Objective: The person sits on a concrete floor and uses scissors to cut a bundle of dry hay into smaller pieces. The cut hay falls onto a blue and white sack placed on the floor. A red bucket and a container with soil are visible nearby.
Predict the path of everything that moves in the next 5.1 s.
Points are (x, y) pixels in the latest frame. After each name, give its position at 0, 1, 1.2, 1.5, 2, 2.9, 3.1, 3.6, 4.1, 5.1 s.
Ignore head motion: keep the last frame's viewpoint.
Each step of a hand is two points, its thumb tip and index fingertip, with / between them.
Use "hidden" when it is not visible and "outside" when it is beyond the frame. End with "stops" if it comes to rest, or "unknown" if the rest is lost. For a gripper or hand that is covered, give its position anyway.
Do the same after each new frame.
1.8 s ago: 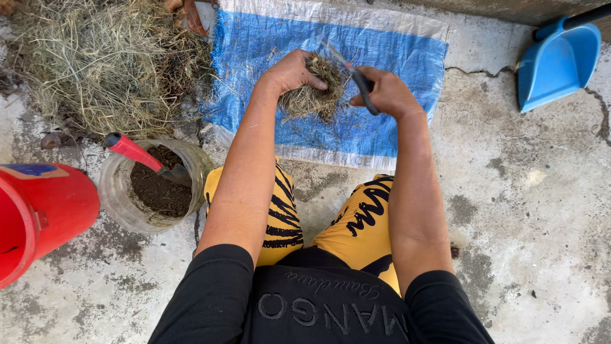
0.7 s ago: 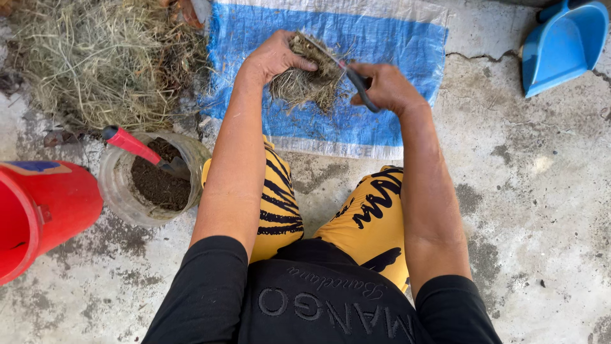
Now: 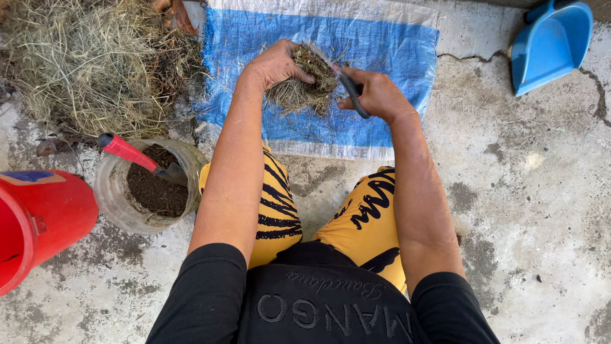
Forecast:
bundle of dry hay: (305, 79) (303, 80) (302, 80) (304, 79) (302, 82) (297, 64) (301, 68) (303, 74) (302, 72) (298, 68)
left hand: (311, 83)/(299, 53) (312, 78)/(312, 62) (311, 80)/(306, 61) (314, 77)/(314, 60) (314, 84)/(302, 58) (301, 53)/(276, 30) (310, 59)/(299, 38) (312, 70)/(310, 50) (310, 68)/(309, 49) (304, 60)/(296, 41)
right hand: (336, 111)/(340, 67) (330, 115)/(344, 72) (339, 117)/(341, 73) (326, 115)/(342, 68) (327, 116)/(337, 73) (342, 105)/(359, 50) (337, 103)/(351, 52) (330, 107)/(345, 61) (325, 105)/(343, 57) (333, 103)/(339, 67)

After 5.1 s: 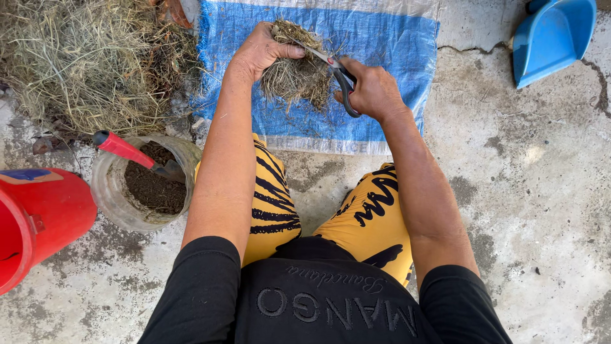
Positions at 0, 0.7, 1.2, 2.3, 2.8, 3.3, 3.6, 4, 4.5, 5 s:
gray-handled scissors: (334, 66) (333, 59) (330, 58) (355, 32) (342, 33) (347, 66) (343, 71) (340, 72) (336, 71) (334, 73)
bundle of dry hay: (297, 63) (299, 59) (299, 60) (308, 65) (311, 72) (301, 67) (301, 70) (300, 74) stops
left hand: (303, 55)/(295, 35) (305, 47)/(291, 23) (305, 51)/(290, 25) (317, 61)/(312, 38) (324, 74)/(317, 43) (310, 70)/(303, 40) (308, 73)/(304, 40) (309, 77)/(301, 44) (308, 77)/(298, 42) (309, 83)/(295, 40)
right hand: (332, 98)/(339, 61) (326, 98)/(336, 55) (331, 97)/(340, 59) (338, 68)/(347, 22) (339, 53)/(346, 20) (344, 109)/(347, 60) (350, 108)/(347, 64) (338, 110)/(344, 71) (341, 104)/(340, 70) (329, 111)/(342, 77)

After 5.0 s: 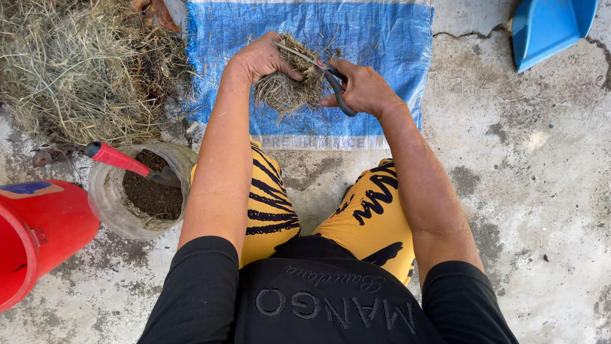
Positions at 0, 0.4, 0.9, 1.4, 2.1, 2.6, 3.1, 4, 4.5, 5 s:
gray-handled scissors: (324, 69) (326, 72) (323, 74) (322, 77) (321, 79) (319, 81) (319, 82) (319, 82) (329, 69) (325, 68)
bundle of dry hay: (290, 75) (291, 78) (290, 81) (289, 84) (289, 87) (289, 91) (291, 93) (291, 93) (290, 76) (290, 75)
left hand: (300, 80)/(284, 38) (299, 78)/(287, 42) (300, 83)/(292, 51) (300, 85)/(289, 47) (299, 91)/(292, 57) (300, 98)/(297, 79) (302, 102)/(292, 89) (303, 104)/(295, 79) (300, 69)/(280, 44) (300, 65)/(288, 42)
right hand: (321, 108)/(332, 72) (324, 109)/(330, 66) (330, 108)/(331, 80) (330, 107)/(329, 82) (319, 113)/(324, 79) (318, 115)/(323, 83) (319, 114)/(325, 86) (313, 112)/(321, 80) (327, 107)/(339, 56) (316, 106)/(336, 59)

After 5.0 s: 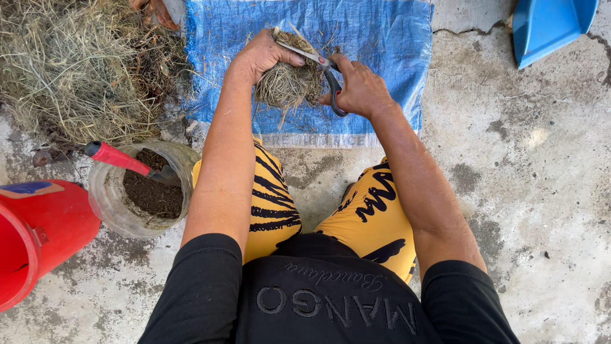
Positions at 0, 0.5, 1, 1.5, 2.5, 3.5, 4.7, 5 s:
gray-handled scissors: (325, 64) (323, 65) (322, 68) (320, 70) (315, 72) (341, 70) (347, 21) (347, 16)
bundle of dry hay: (289, 72) (288, 72) (289, 79) (288, 82) (288, 87) (290, 74) (311, 55) (308, 55)
left hand: (299, 61)/(286, 38) (298, 63)/(281, 42) (302, 70)/(298, 52) (301, 77)/(295, 52) (304, 85)/(306, 69) (299, 69)/(286, 40) (323, 64)/(315, 34) (318, 53)/(307, 31)
right hand: (316, 103)/(335, 55) (325, 90)/(332, 63) (326, 93)/(331, 68) (329, 92)/(330, 72) (315, 107)/(326, 84) (333, 107)/(346, 68) (323, 63)/(334, 11) (324, 61)/(335, 11)

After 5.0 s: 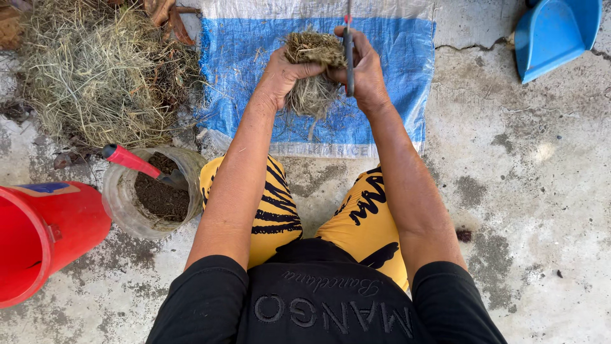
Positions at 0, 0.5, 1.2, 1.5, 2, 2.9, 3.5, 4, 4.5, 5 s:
gray-handled scissors: (348, 34) (343, 65) (339, 65) (335, 67) (334, 68) (334, 73) (333, 70) (336, 73) (331, 74) (338, 76)
bundle of dry hay: (312, 71) (301, 62) (304, 65) (304, 70) (303, 73) (304, 74) (302, 77) (297, 66) (294, 67) (298, 71)
left hand: (321, 69)/(312, 48) (303, 48)/(293, 35) (306, 55)/(294, 42) (309, 63)/(303, 48) (309, 68)/(306, 54) (309, 70)/(300, 53) (309, 74)/(299, 56) (302, 63)/(298, 44) (296, 69)/(300, 46) (298, 78)/(303, 53)
right hand: (327, 76)/(338, 30) (333, 104)/(356, 57) (329, 101)/(349, 64) (319, 104)/(345, 60) (325, 104)/(343, 60) (336, 107)/(341, 79) (330, 107)/(341, 77) (322, 113)/(342, 71) (316, 109)/(333, 68) (328, 115)/(342, 73)

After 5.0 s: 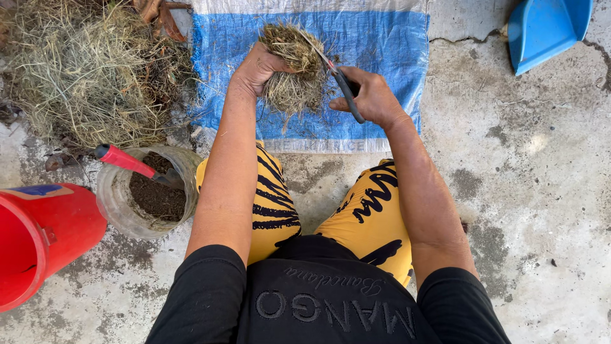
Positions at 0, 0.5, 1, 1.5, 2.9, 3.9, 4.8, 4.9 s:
gray-handled scissors: (335, 72) (334, 76) (333, 78) (331, 79) (333, 82) (331, 84) (335, 74) (328, 74)
bundle of dry hay: (294, 67) (295, 70) (296, 74) (297, 75) (296, 80) (295, 87) (297, 77) (298, 79)
left hand: (295, 74)/(299, 48) (296, 76)/(299, 46) (298, 78)/(296, 50) (296, 80)/(296, 51) (298, 86)/(282, 49) (299, 92)/(283, 56) (299, 78)/(289, 53) (300, 79)/(291, 55)
right hand: (326, 111)/(339, 69) (328, 114)/(339, 75) (331, 116)/(338, 84) (324, 116)/(335, 76) (333, 119)/(336, 80) (328, 122)/(334, 83) (324, 112)/(345, 64) (322, 112)/(342, 66)

